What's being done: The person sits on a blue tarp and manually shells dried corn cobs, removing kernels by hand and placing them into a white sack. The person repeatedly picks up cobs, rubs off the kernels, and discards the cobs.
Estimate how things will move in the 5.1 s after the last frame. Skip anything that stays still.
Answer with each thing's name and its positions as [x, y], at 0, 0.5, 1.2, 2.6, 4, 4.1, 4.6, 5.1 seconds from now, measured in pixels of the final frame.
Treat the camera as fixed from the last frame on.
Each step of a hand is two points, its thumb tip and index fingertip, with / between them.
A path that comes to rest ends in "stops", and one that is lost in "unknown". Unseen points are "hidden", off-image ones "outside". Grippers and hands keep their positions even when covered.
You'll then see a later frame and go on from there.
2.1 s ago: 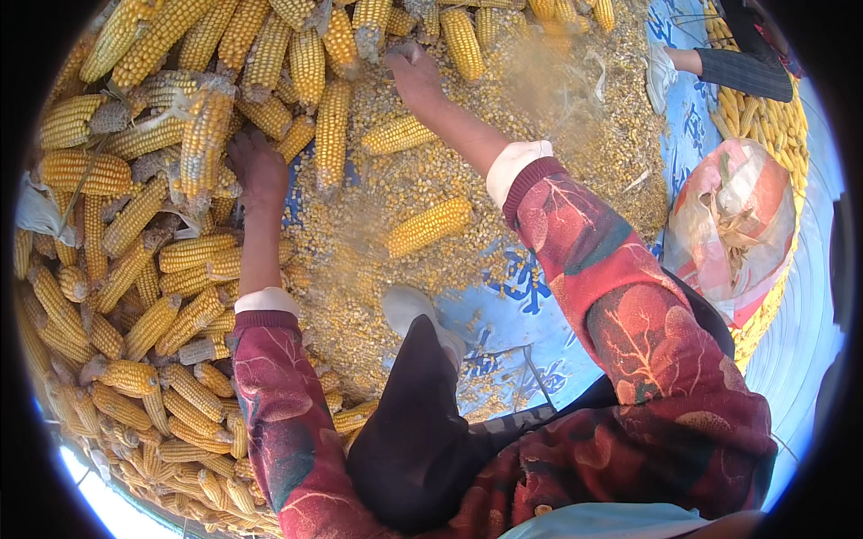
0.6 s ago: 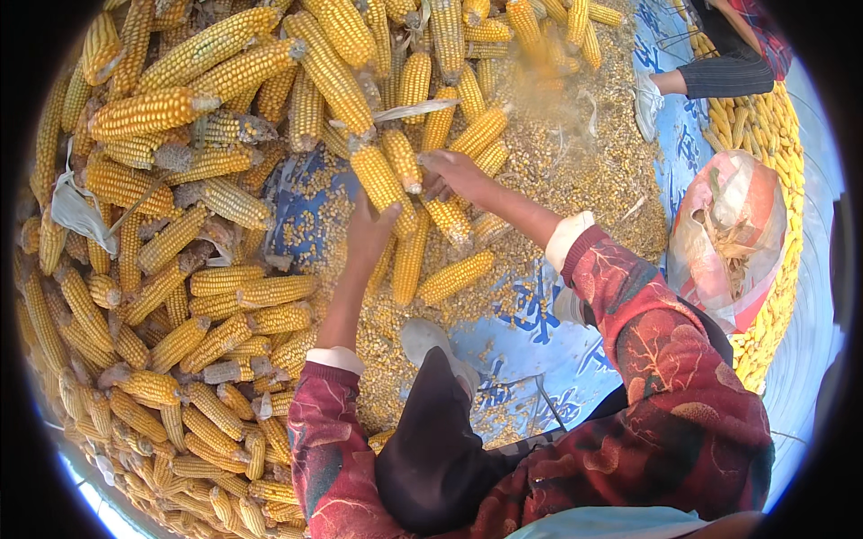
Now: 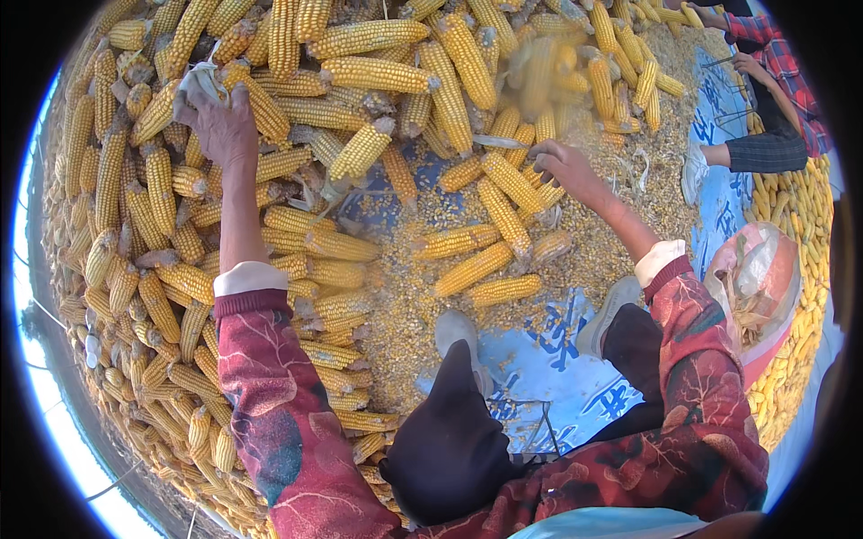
large corn cob with dark tip: hidden hidden hidden hidden [682, 203] [681, 204] [668, 180] [613, 153]
bunch of pale dry corn husks: [202, 86] [395, 107] [725, 241] [702, 205] [718, 210] [724, 195] [715, 168] [698, 164]
left hand: [249, 82]/[201, 70] [428, 152]/[434, 151] [536, 59]/[526, 27] outside [667, 262]/[640, 191] [675, 253]/[642, 205] [684, 217]/[623, 156] [604, 136]/[600, 128]
right hand: [541, 158]/[534, 155] [614, 193]/[599, 183] [713, 250]/[681, 258] [690, 226]/[669, 238] [713, 210]/[667, 189] [709, 230]/[659, 202] [710, 192]/[665, 182] [696, 157]/[677, 144]

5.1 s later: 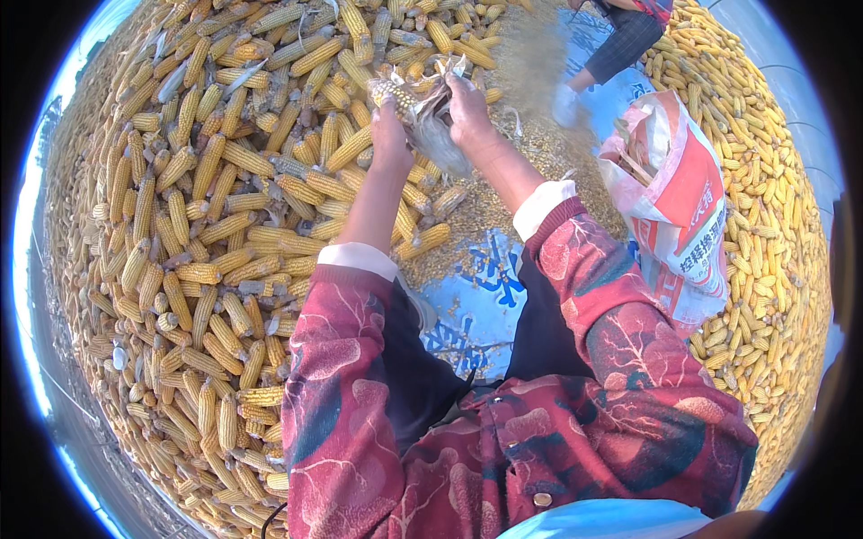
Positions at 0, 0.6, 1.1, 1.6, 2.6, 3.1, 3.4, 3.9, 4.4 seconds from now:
large corn cob with dark tip: [402, 101] [385, 129] [462, 141] [352, 125] [375, 111] [412, 123] [404, 124] [437, 138] [484, 163]
bunch of pale dry corn husks: [453, 73] [482, 74] [484, 69] [424, 155] [446, 100] [441, 113] [451, 151] [515, 104] [520, 58]
left hand: [387, 95]/[400, 95] [347, 88]/[382, 89] [439, 89]/[441, 97] [305, 102]/[327, 94] [318, 89]/[350, 75] [351, 71]/[386, 65] [330, 88]/[328, 76] [428, 160]/[413, 125] [484, 145]/[477, 151]
right hand: [450, 70]/[441, 73] [472, 73]/[458, 95] [468, 78]/[456, 88] [420, 168]/[414, 186] [437, 113]/[429, 125] [438, 142]/[422, 141] [438, 181]/[431, 177] [538, 104]/[515, 107] [477, 96]/[464, 94]

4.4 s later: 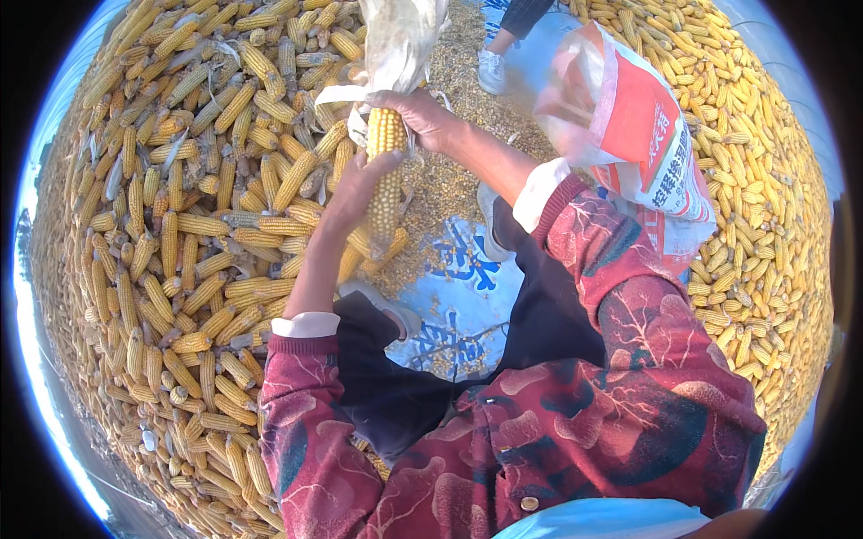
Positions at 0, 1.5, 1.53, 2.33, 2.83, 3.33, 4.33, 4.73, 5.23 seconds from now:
large corn cob with dark tip: [384, 172] [428, 195] [427, 194] [436, 180] [390, 220] [453, 205] stops
bunch of pale dry corn husks: [402, 47] [395, 66] [397, 64] [419, 65] [450, 94] [494, 87] [397, 105] [424, 102] [377, 172]
left hand: [391, 149]/[391, 156] [391, 179]/[430, 185] [389, 179]/[430, 184] [422, 178]/[436, 178] [390, 212]/[399, 218] [335, 199]/[317, 198] [405, 157]/[397, 150] [390, 211]/[376, 188] [399, 265]/[398, 231]
right hand: [367, 103]/[362, 103] [384, 71]/[371, 82] [386, 70]/[372, 80] [398, 55]/[386, 66] [425, 50]/[413, 59] [482, 80]/[473, 88] [391, 131]/[387, 140] [420, 126]/[429, 124] [389, 186]/[393, 176]

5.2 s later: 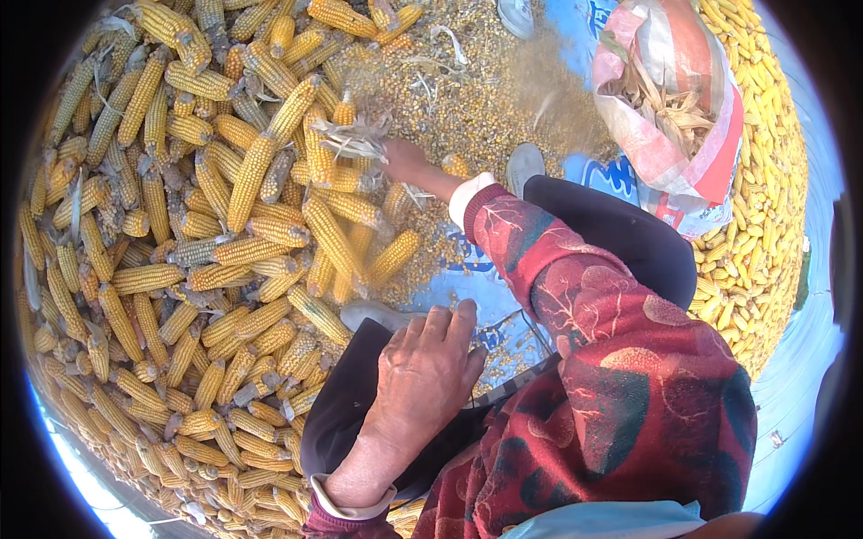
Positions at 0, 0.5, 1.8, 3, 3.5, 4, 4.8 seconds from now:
bunch of pale dry corn husks: [357, 140] [430, 36] [403, 61] [215, 170] [253, 98] [246, 118] [299, 43]
left hand: [475, 356]/[467, 310] [484, 361]/[477, 309] [503, 360]/[502, 304] [470, 368]/[466, 331] [475, 369]/[465, 323] [477, 370]/[455, 320] [464, 384]/[448, 340]
right hand: [377, 159]/[380, 142] [444, 62]/[448, 51] [420, 85]/[435, 65] [249, 161]/[245, 150] [274, 127]/[275, 114] [276, 83]/[262, 84] [324, 46]/[323, 25]

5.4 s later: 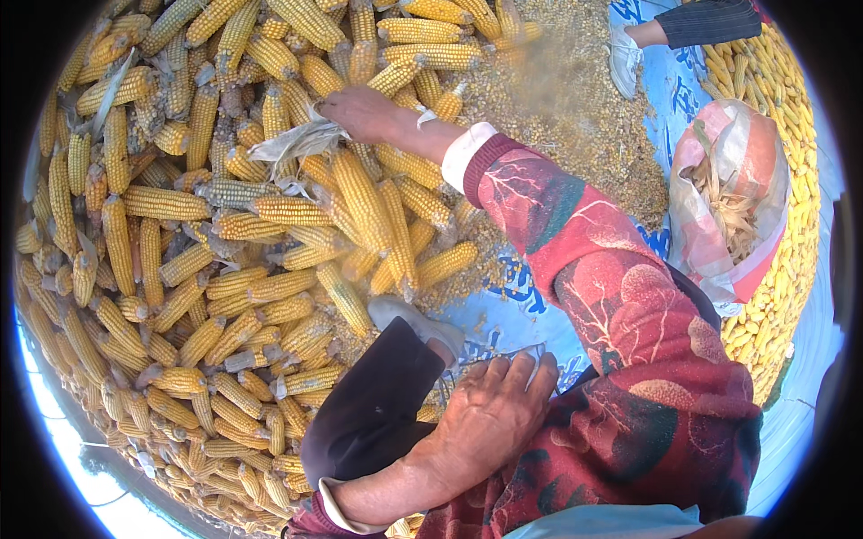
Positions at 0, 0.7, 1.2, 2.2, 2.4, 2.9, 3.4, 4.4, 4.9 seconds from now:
bunch of pale dry corn husks: [301, 141] [475, 42] [350, 80] [252, 190] [276, 194] [450, 66] [460, 90] [724, 267] [720, 230]
bright yellow corn cob: hidden hidden hidden hidden hidden [441, 128] [441, 128] [514, 187] [524, 189]
left hand: [540, 402]/[545, 360] [525, 416]/[531, 375] [541, 404]/[548, 364] [518, 412]/[529, 390] [518, 411]/[527, 386] [530, 414]/[539, 374] [538, 389]/[541, 356] [564, 331]/[539, 305] [585, 330]/[558, 289]
right hand: [347, 123]/[338, 114] [473, 47]/[478, 44] [401, 77]/[389, 56] [282, 203]/[289, 184] [307, 204]/[317, 192] [458, 81]/[467, 66] [462, 105]/[470, 93] [690, 254]/[636, 220] [709, 199]/[658, 167]

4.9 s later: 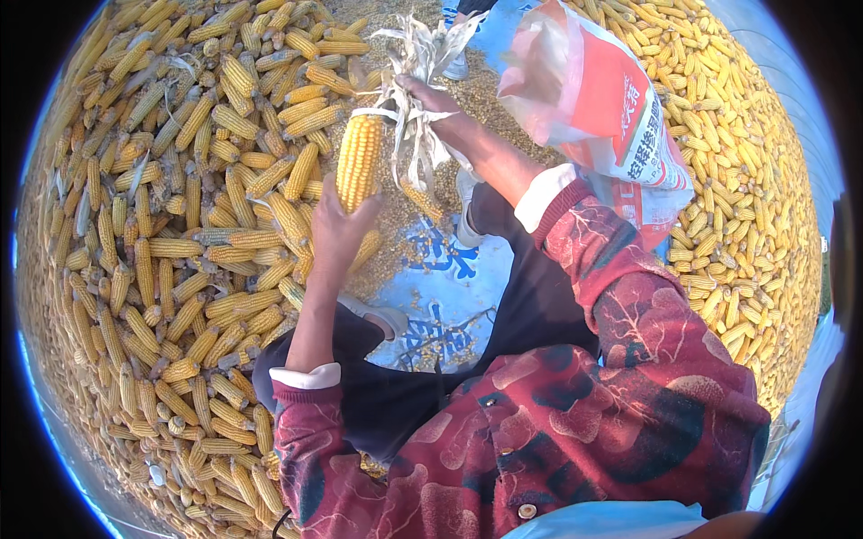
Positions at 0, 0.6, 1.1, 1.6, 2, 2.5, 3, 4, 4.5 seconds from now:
bunch of pale dry corn husks: [421, 81] [549, 62] [541, 80] stops
bright yellow corn cob: [357, 162] [343, 187] [390, 218] stops
pale yellow corn cob: [271, 177] [271, 177] [271, 177] [281, 174] [357, 155] [378, 178] [361, 175] [331, 198] [316, 191]
thin strip of dry corn husk: hidden hidden hidden hidden [332, 193] [352, 241] [330, 225] [333, 170] [411, 130]
left hand: [374, 198]/[351, 185] [357, 207]/[338, 203] [323, 201]/[300, 189] [281, 188]/[260, 190] [334, 172]/[324, 156] [348, 206]/[350, 195] [324, 206]/[330, 207] [319, 164]/[320, 153] [309, 159]/[291, 135]
right hand: [402, 76]/[385, 91] [551, 73]/[566, 56] [438, 166]/[420, 149] [466, 154]/[455, 148] [391, 176]/[368, 130] [405, 208]/[398, 157] [386, 191]/[382, 149] [337, 142]/[321, 162] [386, 92]/[382, 105]

